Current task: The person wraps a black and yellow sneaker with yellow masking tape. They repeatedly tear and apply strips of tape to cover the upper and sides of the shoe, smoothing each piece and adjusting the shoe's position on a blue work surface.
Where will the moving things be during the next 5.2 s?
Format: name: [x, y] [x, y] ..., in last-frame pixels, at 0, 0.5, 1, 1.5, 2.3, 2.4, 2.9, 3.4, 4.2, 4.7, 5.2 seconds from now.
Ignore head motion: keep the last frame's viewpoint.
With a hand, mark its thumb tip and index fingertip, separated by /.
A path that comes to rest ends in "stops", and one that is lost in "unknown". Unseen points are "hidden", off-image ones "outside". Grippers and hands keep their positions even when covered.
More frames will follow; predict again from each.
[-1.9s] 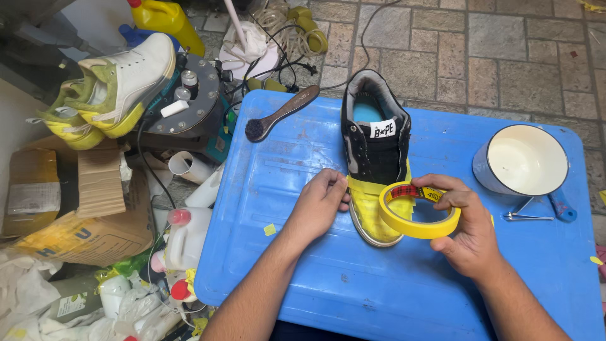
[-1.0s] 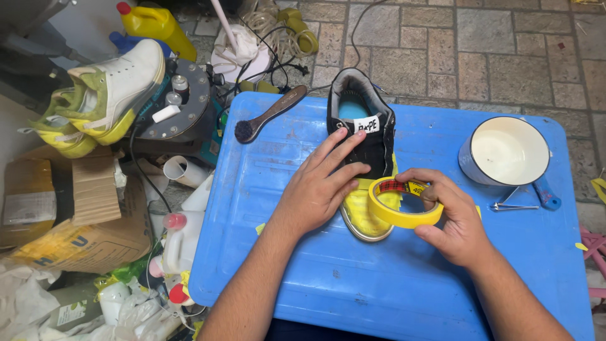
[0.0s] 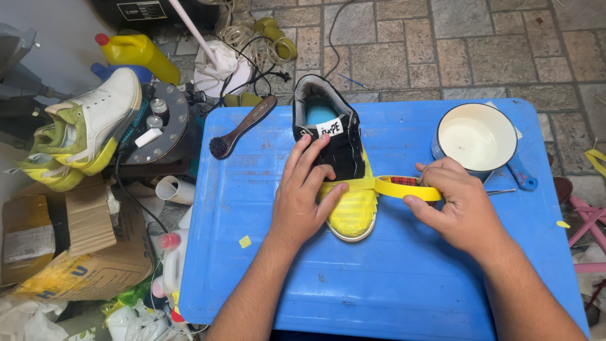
black sneaker with yellow taped toe: [335, 159] [336, 159] [336, 158] [337, 159] [334, 153] [332, 150] [327, 148] stops
small yellow-wrapped blade: hidden hidden hidden hidden hidden hidden [456, 206] [425, 222] [381, 191] stops
left hand: [346, 187]/[330, 179] [343, 185]/[331, 178] [323, 182]/[327, 172] [324, 200]/[334, 189] [390, 199]/[394, 177] [393, 194]/[398, 175] [400, 189]/[401, 181] [397, 181]/[398, 174] stops
right hand: [408, 202]/[422, 192] [408, 199]/[421, 190] [406, 193]/[420, 186] [403, 194]/[402, 179] [400, 202]/[404, 182] [398, 202]/[403, 181] [444, 218]/[462, 207] [429, 228]/[434, 221] [378, 201]/[388, 205] [375, 198]/[383, 201] [374, 200]/[383, 200]

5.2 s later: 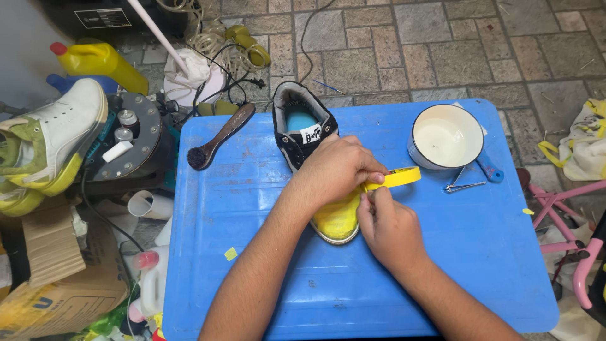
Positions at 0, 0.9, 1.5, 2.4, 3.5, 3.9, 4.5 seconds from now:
black sneaker with yellow taped toe: [309, 149] [309, 149] [320, 165] [318, 164] [306, 163] [307, 159] [306, 156]
roll of yellow masking tape: [394, 177] [410, 200] [399, 204] stops
small yellow-wrapped blade: [365, 189] [413, 231] [413, 236] [413, 245] stops
left hand: [382, 181]/[386, 173] [392, 218]/[397, 204] [309, 193]/[300, 190] [317, 198]/[301, 201] [294, 180]/[270, 161] [335, 215]/[263, 163] [316, 215]/[263, 148]
right hand: [362, 201]/[371, 200] [413, 242]/[421, 236] [355, 217]/[358, 174] [330, 238]/[332, 189] [356, 235]/[337, 213] [358, 213]/[355, 183] [303, 138]/[309, 124]

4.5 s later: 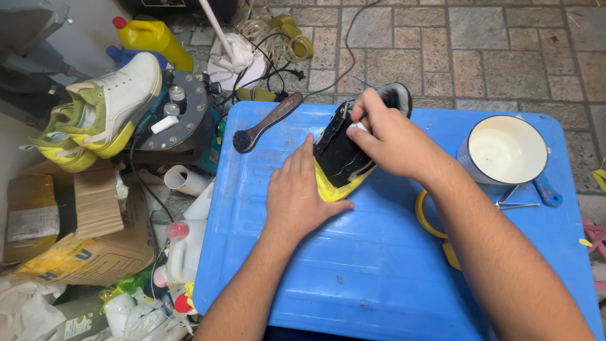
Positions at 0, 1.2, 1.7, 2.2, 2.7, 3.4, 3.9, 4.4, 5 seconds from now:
black sneaker with yellow taped toe: [348, 150] [355, 151] [356, 152] [357, 152] [347, 171] [348, 171] [358, 169] [354, 167] [357, 163]
left hand: [351, 210]/[308, 135] [331, 194]/[315, 130] [342, 214]/[311, 128] [368, 222]/[308, 147] [313, 185]/[301, 151] [331, 203]/[309, 179] [324, 167]/[295, 171] [322, 166]/[295, 172] [324, 163]/[296, 167]
right hand: [351, 130]/[360, 117] [372, 191]/[393, 152] [375, 192]/[393, 150] [384, 206]/[399, 166] [389, 229]/[389, 157] [382, 198]/[397, 147] [358, 204]/[373, 157] [345, 204]/[352, 165] [350, 203]/[356, 167]

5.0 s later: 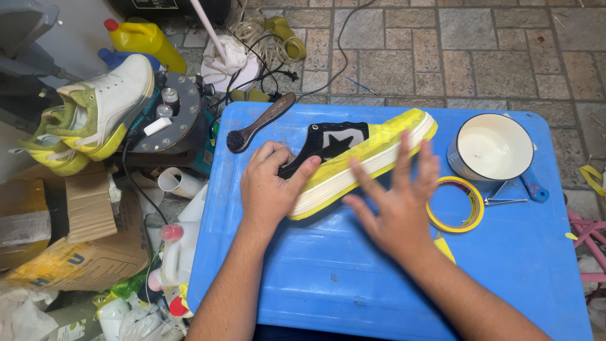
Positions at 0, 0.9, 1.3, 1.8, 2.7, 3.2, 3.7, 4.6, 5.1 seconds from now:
black sneaker with yellow taped toe: [350, 161] [342, 155] [359, 173] [356, 181] stops
roll of yellow masking tape: [454, 205] [450, 203] [453, 215] [445, 242] [363, 254] [367, 258] [373, 280] [358, 265] [352, 274]
left hand: [318, 161]/[291, 166] [313, 166]/[292, 150] [318, 201]/[303, 177] [330, 204]/[316, 188] [343, 271]/[333, 235] [347, 268]/[345, 247] [349, 284]/[349, 272] [327, 238]/[325, 233] [341, 251]/[344, 241]
right hand: [344, 200]/[350, 164] [438, 216]/[449, 203] [442, 247]/[449, 234] [467, 264]/[462, 254] [374, 242]/[366, 222] [383, 246]/[371, 233] [384, 257]/[368, 250] [383, 261]/[377, 250] [386, 257]/[373, 230]

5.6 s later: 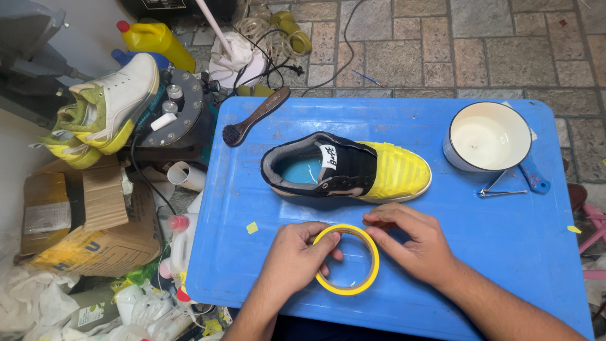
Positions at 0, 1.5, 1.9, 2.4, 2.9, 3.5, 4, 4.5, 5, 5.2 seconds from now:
roll of yellow masking tape: [346, 260] [344, 249] [344, 250] [347, 251] [319, 249] [308, 231] [311, 233] [315, 229] [316, 223] [312, 222]
left hand: [338, 234]/[343, 237] [341, 223]/[345, 218] [341, 223]/[345, 222] [328, 237]/[313, 240] [294, 244]/[309, 207] [285, 230]/[299, 202] [291, 236]/[303, 216] [298, 235]/[304, 210] [306, 224]/[305, 205] [316, 217]/[301, 225]
right hand: [375, 233]/[372, 219] [379, 235]/[369, 212] [377, 230]/[369, 220] [374, 215]/[373, 209] [371, 220]/[372, 212] [372, 204]/[382, 206] [371, 198]/[383, 202] [370, 193]/[388, 201] [366, 183]/[366, 150] [357, 194]/[366, 142]

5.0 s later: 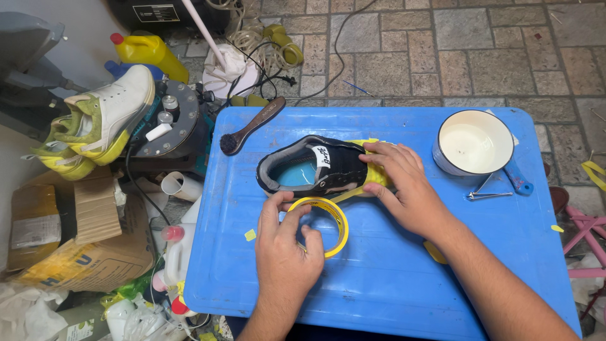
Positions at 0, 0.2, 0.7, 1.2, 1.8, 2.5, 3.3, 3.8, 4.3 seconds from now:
black sneaker with yellow taped toe: [339, 170] [338, 169] [339, 177] [338, 178] [337, 187] [331, 188] [328, 189] [326, 189] [321, 188]
roll of yellow masking tape: [316, 227] [313, 226] [300, 202] [299, 161] [293, 174] [289, 191] [243, 219] [241, 222] [247, 218]
left hand: [307, 228]/[306, 209] [317, 221]/[302, 230] [287, 160]/[289, 180] [273, 102]/[280, 156] [264, 171]/[279, 186] [270, 202]/[270, 209] [244, 222]/[237, 233] [249, 219]/[235, 236] [255, 224]/[255, 210]
right hand: [364, 188]/[363, 156] [355, 198]/[364, 148] [362, 221]/[357, 149] [366, 203]/[364, 153] [372, 196]/[352, 153] [363, 199]/[345, 158] [363, 201]/[343, 158] [363, 201]/[342, 158] [313, 222]/[312, 170]

